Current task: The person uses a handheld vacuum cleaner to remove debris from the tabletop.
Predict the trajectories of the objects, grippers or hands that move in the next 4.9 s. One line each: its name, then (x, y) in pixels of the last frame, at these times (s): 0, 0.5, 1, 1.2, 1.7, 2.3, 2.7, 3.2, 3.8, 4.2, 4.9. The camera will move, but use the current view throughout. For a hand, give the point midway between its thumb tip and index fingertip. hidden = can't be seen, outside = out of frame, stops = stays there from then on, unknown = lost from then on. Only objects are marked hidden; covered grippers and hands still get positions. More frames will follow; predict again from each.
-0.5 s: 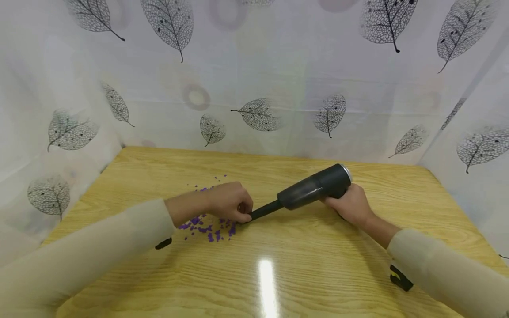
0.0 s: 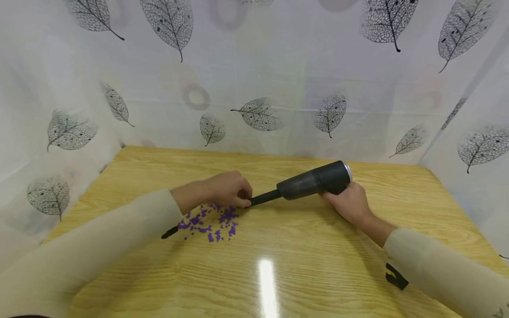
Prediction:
black handheld vacuum cleaner: (310, 183) (312, 176) (309, 169) (306, 168) (303, 167) (303, 170) (303, 173) (304, 171) stops
left hand: (248, 205) (253, 191) (251, 183) (248, 183) (246, 184) (245, 192) (245, 196) (245, 191) (244, 189) (242, 192) (238, 195)
right hand: (327, 192) (328, 186) (325, 181) (322, 179) (320, 179) (320, 181) stops

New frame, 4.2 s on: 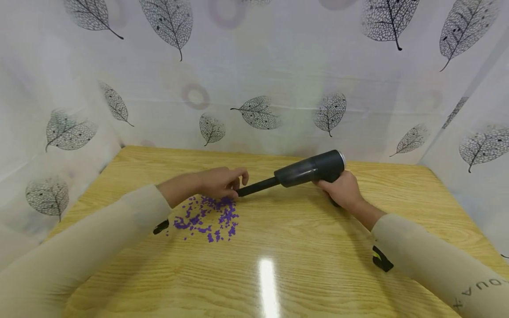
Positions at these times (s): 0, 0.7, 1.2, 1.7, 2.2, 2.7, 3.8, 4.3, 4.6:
black handheld vacuum cleaner: (306, 170) (308, 170) (306, 170) (304, 170) (300, 169) (299, 170) (303, 186) (299, 192) (298, 189)
left hand: (242, 192) (238, 195) (243, 191) (236, 194) (235, 195) (234, 200) (238, 228) (232, 237) (229, 230)
right hand: (322, 182) (322, 183) (321, 184) (320, 183) (316, 182) (316, 181) (321, 194) (316, 198) (316, 196)

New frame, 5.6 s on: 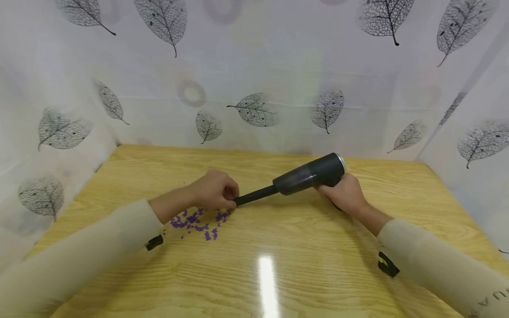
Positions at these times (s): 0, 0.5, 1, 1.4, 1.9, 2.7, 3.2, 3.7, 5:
black handheld vacuum cleaner: (305, 177) (306, 168) (303, 160) (301, 157) (300, 157) (298, 161) (298, 163) (296, 165) (297, 174)
left hand: (236, 203) (238, 192) (240, 177) (238, 174) (238, 176) (234, 185) (231, 188) (230, 195) (227, 210)
right hand: (323, 186) (323, 180) (320, 173) (317, 170) (317, 170) (316, 173) (315, 175) (315, 176) (314, 185)

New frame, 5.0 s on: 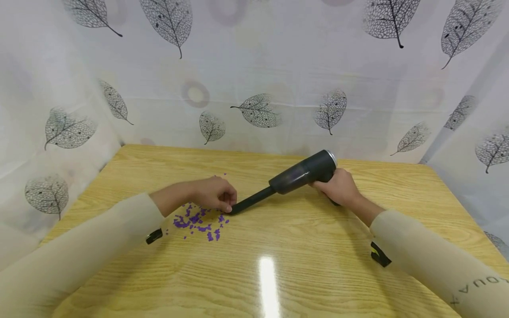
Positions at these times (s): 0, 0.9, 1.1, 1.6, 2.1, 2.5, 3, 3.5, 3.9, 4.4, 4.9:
black handheld vacuum cleaner: (300, 175) (290, 179) (288, 180) (285, 181) (284, 183) (285, 180) (288, 172) (292, 165) (294, 157) (295, 153) (293, 151)
left hand: (231, 210) (222, 218) (220, 221) (215, 227) (213, 232) (216, 218) (222, 203) (226, 182) (232, 171) (228, 163) (234, 163)
right hand: (317, 186) (306, 189) (306, 190) (303, 193) (301, 193) (302, 192) (304, 186) (306, 179) (309, 172) (308, 168) (307, 166)

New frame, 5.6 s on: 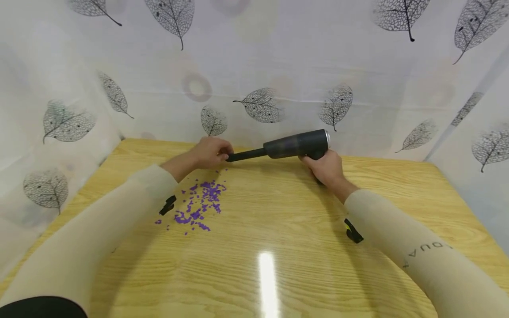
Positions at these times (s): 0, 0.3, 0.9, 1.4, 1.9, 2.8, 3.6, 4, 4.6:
black handheld vacuum cleaner: (293, 146) (289, 145) (285, 146) (284, 148) (280, 148) (286, 154) (276, 155) (270, 154) (265, 151)
left hand: (229, 155) (229, 155) (228, 161) (226, 167) (220, 170) (227, 177) (217, 180) (210, 179) (206, 174)
right hand: (306, 159) (303, 158) (301, 158) (300, 160) (296, 160) (303, 165) (293, 165) (288, 164) (281, 163)

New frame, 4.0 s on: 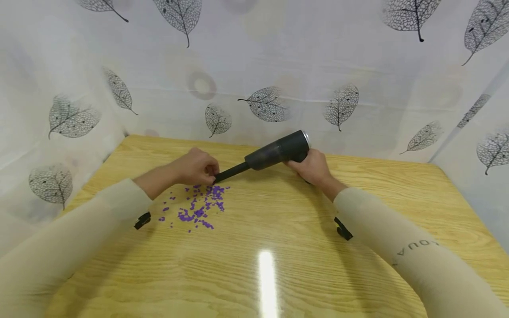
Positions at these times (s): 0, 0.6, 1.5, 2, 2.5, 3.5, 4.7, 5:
black handheld vacuum cleaner: (274, 153) (270, 150) (262, 149) (261, 149) (250, 148) (228, 157) (230, 166) (240, 165)
left hand: (215, 177) (210, 172) (202, 169) (201, 170) (193, 172) (169, 196) (171, 217) (181, 212)
right hand: (292, 163) (285, 162) (279, 160) (278, 159) (268, 157) (247, 163) (251, 171) (260, 171)

